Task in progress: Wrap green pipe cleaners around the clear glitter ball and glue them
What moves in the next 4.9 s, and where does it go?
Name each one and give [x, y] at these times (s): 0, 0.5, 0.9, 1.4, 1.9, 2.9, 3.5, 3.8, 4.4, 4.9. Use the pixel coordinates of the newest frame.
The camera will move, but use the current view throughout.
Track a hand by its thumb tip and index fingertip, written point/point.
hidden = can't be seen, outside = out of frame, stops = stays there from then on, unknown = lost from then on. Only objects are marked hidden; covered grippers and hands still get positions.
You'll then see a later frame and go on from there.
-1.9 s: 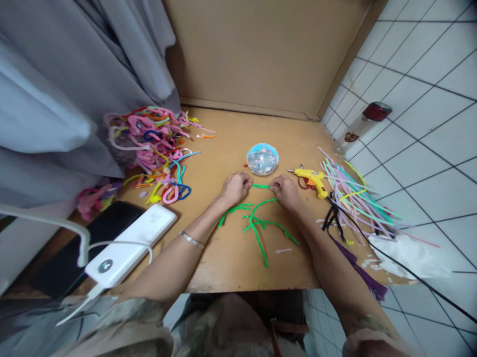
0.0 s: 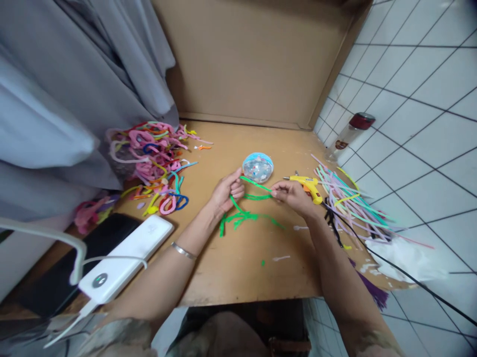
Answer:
long green pipe cleaner: [244, 180] [231, 168] [228, 171] [228, 171] [228, 170] [235, 178] stops
left hand: [243, 166]/[236, 183] [227, 161]/[227, 173] [223, 160]/[221, 177] [221, 161]/[221, 177] [222, 162]/[222, 175] [260, 188]/[254, 189] [261, 187]/[254, 190] stops
right hand: [269, 194]/[270, 196] [256, 197]/[263, 199] [246, 207]/[251, 208] [243, 208]/[249, 206] [241, 212]/[248, 209] [254, 197]/[256, 201] [252, 195]/[252, 201] [250, 197]/[250, 203] [250, 196]/[255, 202] [254, 191]/[253, 197]

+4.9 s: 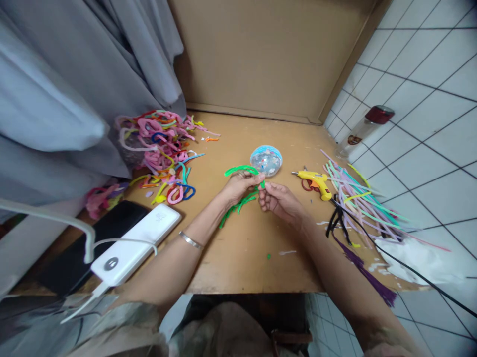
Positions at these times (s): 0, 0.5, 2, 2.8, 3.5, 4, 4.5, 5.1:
long green pipe cleaner: [241, 169] [247, 166] [262, 165] [243, 171] [245, 175] [249, 170] stops
left hand: [268, 176]/[259, 184] [263, 168]/[255, 178] [249, 164]/[246, 167] [226, 150]/[225, 164] [228, 154]/[225, 162] [234, 162]/[234, 156] [234, 154]/[234, 162] [234, 152]/[232, 161]
right hand: [263, 184]/[261, 191] [269, 188]/[273, 190] [284, 181]/[291, 183] [259, 185]/[261, 190] [260, 188]/[263, 190] [262, 187]/[268, 189] [264, 187]/[270, 189] [267, 186]/[271, 188]

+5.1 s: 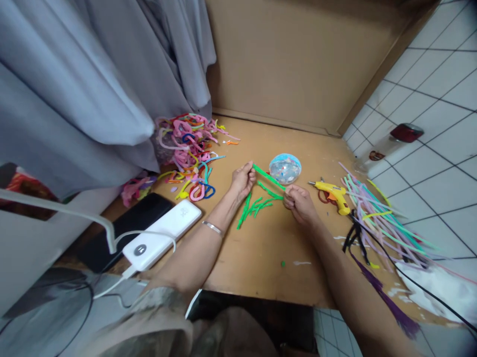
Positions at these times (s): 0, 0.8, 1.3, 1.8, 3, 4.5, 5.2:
long green pipe cleaner: [269, 178] [274, 179] [273, 180] [277, 173] [282, 186] [265, 182] [266, 176]
left hand: [256, 159]/[253, 167] [256, 167]/[257, 165] [253, 169]/[247, 163] [255, 167]/[251, 163] [282, 186]/[284, 189] [249, 167]/[244, 161] [253, 160]/[254, 162]
right hand: [286, 195]/[290, 198] [292, 194]/[300, 198] [291, 194]/[298, 197] [293, 188]/[295, 195] [290, 189]/[286, 192] [281, 198]/[283, 202] [278, 199]/[278, 204]

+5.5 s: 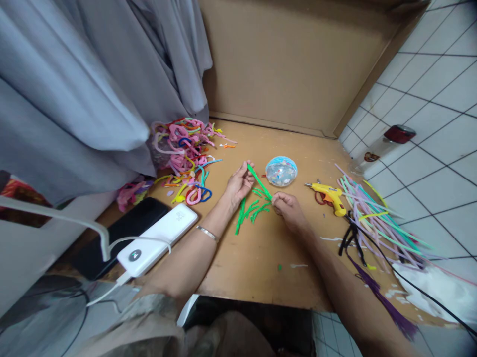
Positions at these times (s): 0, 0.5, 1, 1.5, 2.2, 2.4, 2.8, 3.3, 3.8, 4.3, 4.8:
long green pipe cleaner: [259, 182] [257, 186] [264, 182] [260, 177] [241, 169] [232, 170] [246, 175] [219, 163] [244, 163] [260, 168] [269, 169]
short twisted green pipe cleaner: [262, 196] [262, 196] [262, 196] [262, 196] [262, 196] [262, 196] [272, 202] hidden hidden hidden hidden
bunch of green pipe cleaner pieces: [252, 210] [252, 210] [252, 210] [252, 210] [252, 210] [252, 210] [259, 219] [256, 207] [265, 218] stops
left hand: [249, 162]/[249, 163] [246, 163]/[246, 168] [252, 161]/[253, 166] [280, 186]/[273, 191] [261, 165]/[257, 177] [249, 160]/[248, 174] [259, 160]/[262, 176] [230, 150]/[235, 163] [262, 157]/[258, 164] [278, 177]/[274, 179] [261, 159]/[263, 164]
right hand: [273, 201]/[274, 207] [269, 202]/[272, 206] [272, 198]/[277, 205] [276, 194]/[278, 201] [272, 203]/[269, 199] [273, 203]/[270, 203] [277, 202]/[273, 203] [244, 214]/[259, 194] [261, 202]/[259, 199] [277, 180]/[276, 186] [288, 182]/[288, 186]

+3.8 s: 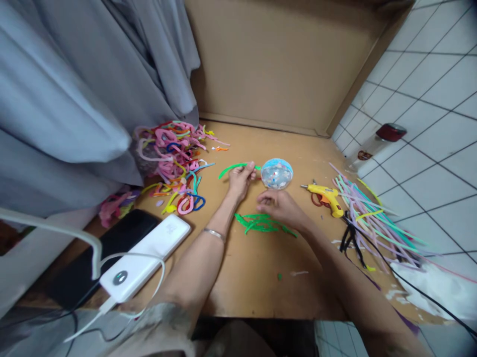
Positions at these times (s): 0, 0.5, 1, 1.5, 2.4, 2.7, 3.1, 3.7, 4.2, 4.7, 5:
long green pipe cleaner: [238, 166] [255, 171] [265, 171] [268, 172] [276, 176] [281, 178] [279, 194] [286, 188] [286, 185] [288, 186] [290, 188]
left hand: [257, 159]/[253, 166] [274, 180]/[270, 182] [256, 161]/[258, 165] [258, 164]/[257, 165] [257, 172]/[253, 175] [259, 179]/[254, 181] [261, 179]/[263, 183] [290, 186]/[281, 193] [289, 180]/[283, 189] [290, 181]/[283, 192] [293, 185]/[285, 197]
right hand: [257, 206]/[256, 203] [274, 183]/[273, 189] [285, 184]/[285, 188] [293, 182]/[290, 186] [301, 180]/[300, 185] [305, 178]/[307, 182] [298, 186]/[299, 189] [292, 186]/[294, 191] [295, 181]/[291, 185] [294, 182]/[293, 181] [295, 180]/[294, 182]

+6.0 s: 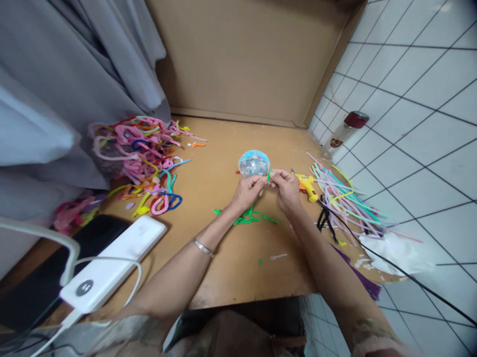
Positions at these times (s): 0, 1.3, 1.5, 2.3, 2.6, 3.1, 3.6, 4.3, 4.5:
long green pipe cleaner: [268, 179] [264, 177] [266, 176] [275, 179] [271, 176] [265, 174] [257, 170] stops
left hand: [268, 179]/[265, 190] [261, 176]/[264, 175] [264, 177]/[265, 177] [270, 182]/[271, 186] [261, 180]/[256, 186] [247, 173]/[240, 184] [236, 164]/[229, 176] [239, 171]/[230, 180] [238, 167]/[232, 177]
right hand: [269, 173]/[269, 176] [265, 174]/[265, 174] [264, 174]/[264, 175] [284, 165]/[286, 170] [286, 164]/[289, 167] [285, 163]/[287, 169] [277, 166]/[279, 171] stops

